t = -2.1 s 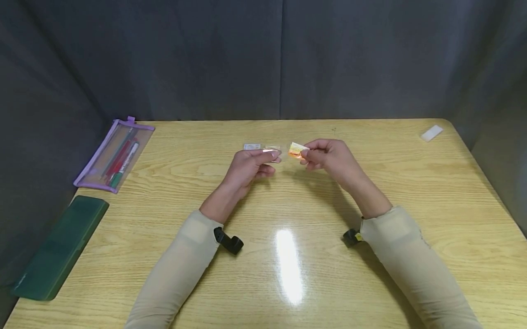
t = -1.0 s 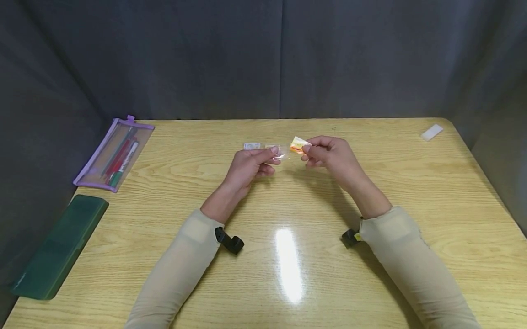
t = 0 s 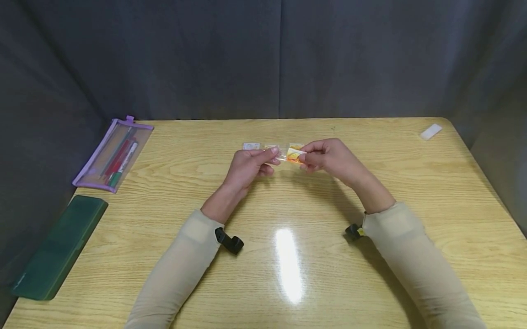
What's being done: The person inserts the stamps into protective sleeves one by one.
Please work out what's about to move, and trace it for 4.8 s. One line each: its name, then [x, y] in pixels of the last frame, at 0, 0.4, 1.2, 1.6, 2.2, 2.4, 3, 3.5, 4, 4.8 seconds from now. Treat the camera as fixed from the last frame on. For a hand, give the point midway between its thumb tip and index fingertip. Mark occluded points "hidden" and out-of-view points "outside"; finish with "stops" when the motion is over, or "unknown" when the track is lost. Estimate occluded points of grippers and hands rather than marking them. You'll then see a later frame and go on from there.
orange and yellow postage stamp: [297, 155] [296, 158] [290, 159] [287, 154] [287, 154] [287, 156] [286, 158] [287, 157] [289, 155] [306, 141]
small clear plastic sleeve: [279, 154] [280, 156] [284, 159] [286, 154] [286, 154] [287, 156] [286, 158] [287, 157] [289, 155] [305, 141]
left hand: [278, 152] [278, 154] [282, 158] [281, 153] [281, 151] [282, 154] [286, 157] [282, 156] [284, 156] [296, 142]
right hand: [299, 158] [299, 159] [295, 159] [298, 153] [294, 153] [295, 157] [292, 160] [295, 158] [297, 152] [311, 141]

